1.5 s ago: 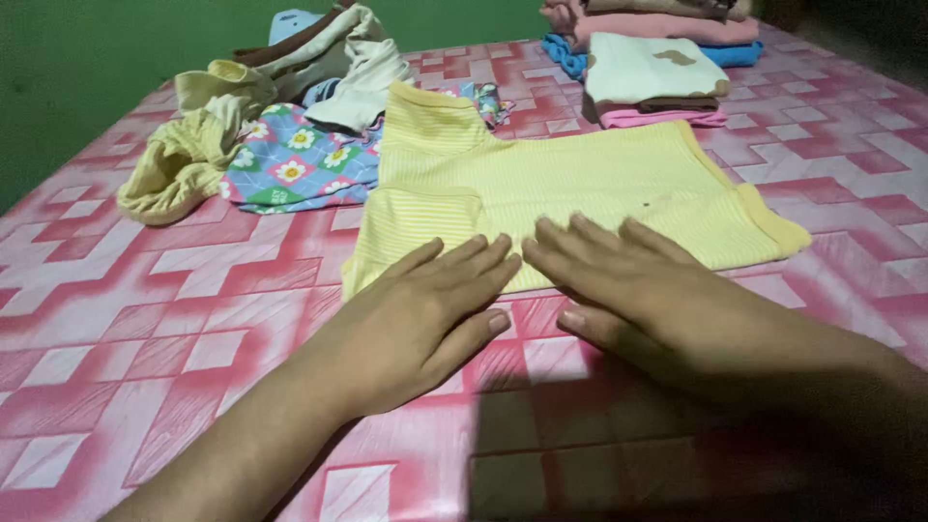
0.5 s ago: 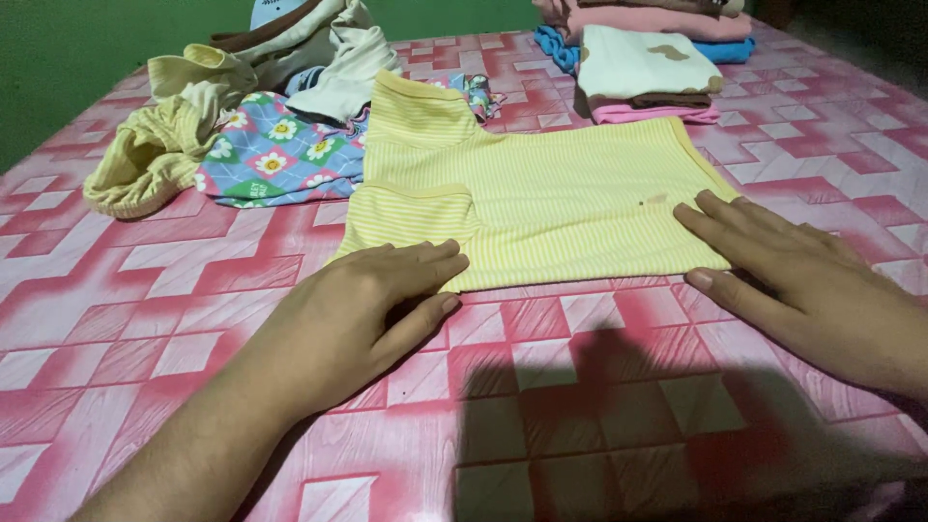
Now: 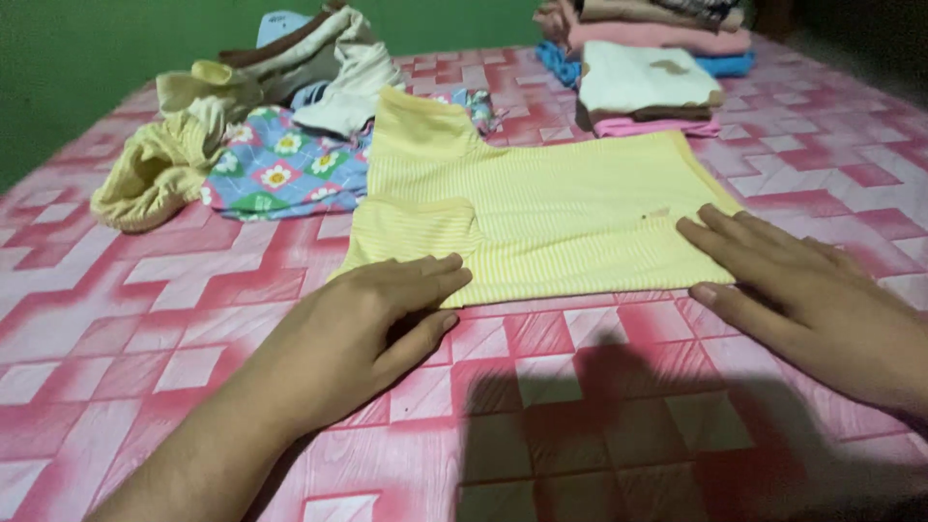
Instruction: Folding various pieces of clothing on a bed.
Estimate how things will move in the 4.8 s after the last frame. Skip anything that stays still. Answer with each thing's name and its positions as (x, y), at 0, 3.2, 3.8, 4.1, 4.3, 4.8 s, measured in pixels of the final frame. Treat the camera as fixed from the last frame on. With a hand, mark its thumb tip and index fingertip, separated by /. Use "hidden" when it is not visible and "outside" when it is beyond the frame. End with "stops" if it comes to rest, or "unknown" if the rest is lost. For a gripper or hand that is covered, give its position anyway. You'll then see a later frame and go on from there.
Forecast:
yellow striped baby shirt: (536, 218) (536, 218) (536, 218) (542, 212) (548, 212) (551, 205)
left hand: (446, 320)/(460, 275) (198, 205)/(182, 228) (403, 194)/(374, 151) (408, 198)/(386, 131) (419, 208)/(420, 121) (407, 125)/(397, 98)
right hand: (705, 299)/(689, 221) (663, 156)/(653, 140) (636, 161)/(626, 127) (637, 159)/(637, 131) (645, 149)/(645, 127) (686, 134)/(679, 117)

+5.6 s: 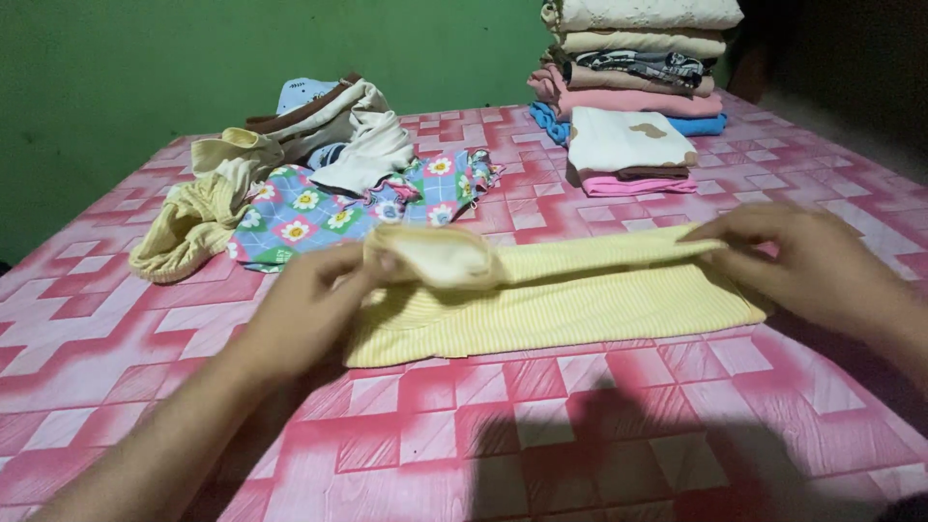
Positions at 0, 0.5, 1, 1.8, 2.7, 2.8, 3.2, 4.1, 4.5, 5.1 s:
yellow striped baby shirt: (551, 293) (555, 292) (545, 293) (556, 290) (547, 291) (548, 289) (563, 289) (575, 285) (582, 281) (535, 276)
left hand: (390, 270)/(404, 288) (373, 285)/(415, 273) (494, 314)/(488, 257) (478, 307)/(441, 251) (478, 324)/(466, 253) stops
right hand: (701, 257)/(692, 237) (696, 253)/(685, 237) (606, 277)/(581, 240) (671, 223)/(702, 201) (619, 279)/(607, 231) (639, 262)/(624, 227) (697, 244)/(738, 251) (691, 228)/(708, 207) (693, 218)/(696, 196) (576, 196)/(566, 173)

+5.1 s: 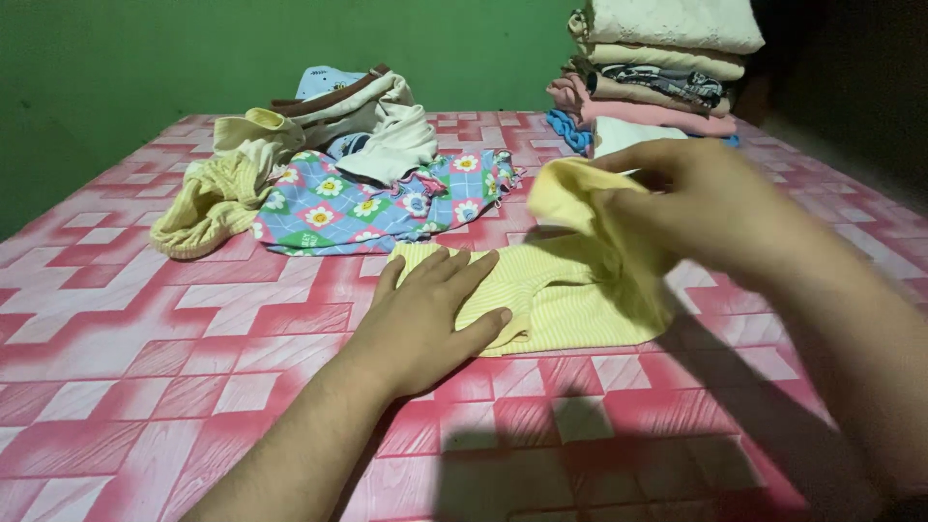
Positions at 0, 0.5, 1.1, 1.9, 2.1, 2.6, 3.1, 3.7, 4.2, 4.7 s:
yellow striped baby shirt: (558, 276) (478, 287) (456, 282) (464, 291) (473, 291) (473, 291) (473, 291) (473, 291) (473, 291) (491, 284)
left hand: (502, 319)/(487, 255) (429, 220)/(450, 217) (422, 227)/(409, 198) (420, 225)/(419, 178) (459, 269)/(455, 212) (462, 283)/(447, 234) (480, 293)/(456, 230) (487, 292)/(460, 234) (473, 304)/(459, 239) (467, 301)/(448, 236)
right hand: (605, 199)/(593, 176) (482, 224)/(480, 192) (494, 246)/(474, 221) (466, 315)/(453, 249) (469, 317)/(461, 253) (472, 318)/(462, 249) (476, 316)/(468, 252) (510, 280)/(499, 227) (494, 297)/(498, 240) (527, 266)/(544, 258)

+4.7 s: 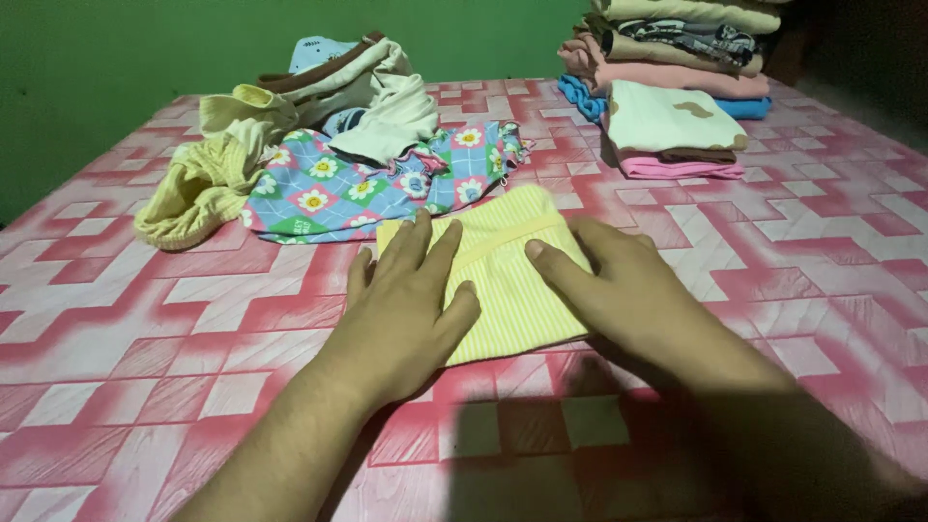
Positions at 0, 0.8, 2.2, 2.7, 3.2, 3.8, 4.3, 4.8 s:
yellow striped baby shirt: (493, 276) (536, 126) (535, 250) (537, 236) (538, 242) (573, 230) (677, 66) (687, 91)
left hand: (469, 293)/(448, 223) (414, 124)/(515, 176) (458, 151)/(464, 182) (476, 165)/(505, 179) (456, 181)/(496, 192) (447, 194)/(491, 215) (446, 200)/(488, 217) (452, 195)/(496, 211)
right hand: (533, 253)/(552, 244) (571, 178)/(558, 86) (558, 216)/(541, 212) (562, 204)/(545, 199) (563, 217)/(587, 170) (602, 180)/(580, 203) (723, 42)/(695, 50) (699, 86)/(693, 77)

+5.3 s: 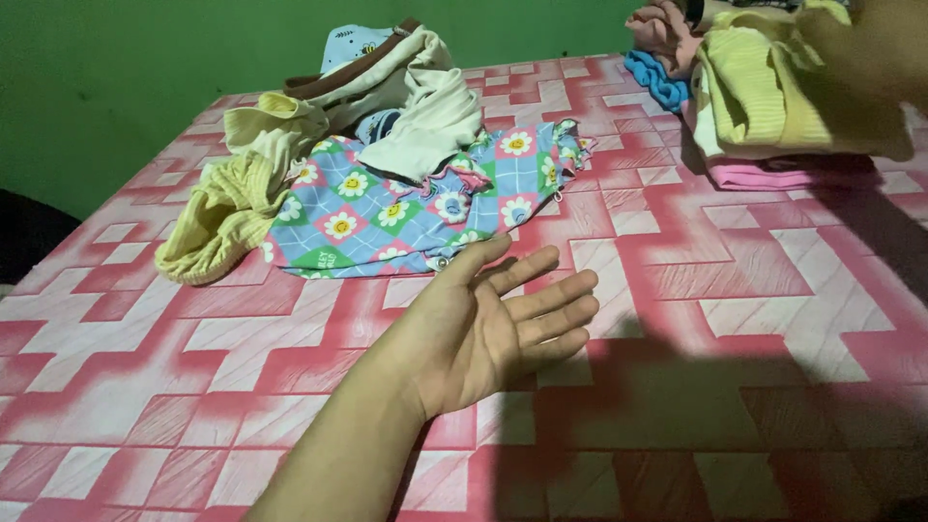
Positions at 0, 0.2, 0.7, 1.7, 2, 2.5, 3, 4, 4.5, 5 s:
yellow striped baby shirt: (778, 95) (767, 104) (752, 119) (801, 118) stops
white and yellow baby shorts: (232, 197) (232, 197) (232, 197) (232, 197) (232, 197) (232, 197) (246, 182) outside (628, 228) (568, 241)
left hand: (501, 240)/(557, 256) (504, 240)/(560, 256) (500, 259)/(554, 270) (495, 250)/(543, 261) (514, 256)/(561, 267) (312, 152)/(304, 148) (269, 218)/(218, 214) outside (477, 212)/(484, 208) (504, 213)/(504, 204)

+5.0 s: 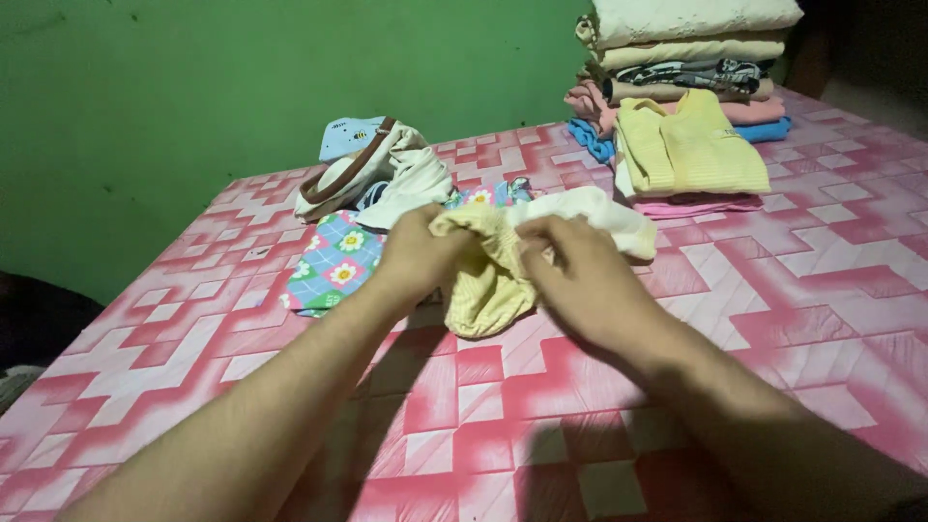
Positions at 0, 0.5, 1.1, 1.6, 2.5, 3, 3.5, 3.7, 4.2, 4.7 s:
white and yellow baby shorts: (515, 258) (517, 263) (514, 197) (493, 185) (540, 138) (586, 197) outside (675, 164) (540, 321) (549, 339)
left hand: (464, 241)/(464, 235) (482, 291)/(502, 242) (386, 161)/(394, 154) (381, 94)/(382, 78) outside/(371, 25) (409, 20)/(424, 35) outside (497, 97)/(509, 85) (400, 237)/(409, 215) (544, 362)/(512, 294)
right hand: (534, 257)/(532, 228) (539, 283)/(537, 283) (628, 111)/(628, 77) (628, 52)/(605, 50) outside outside outside (685, 167)/(686, 123) (496, 309)/(469, 291) (584, 352)/(581, 284)

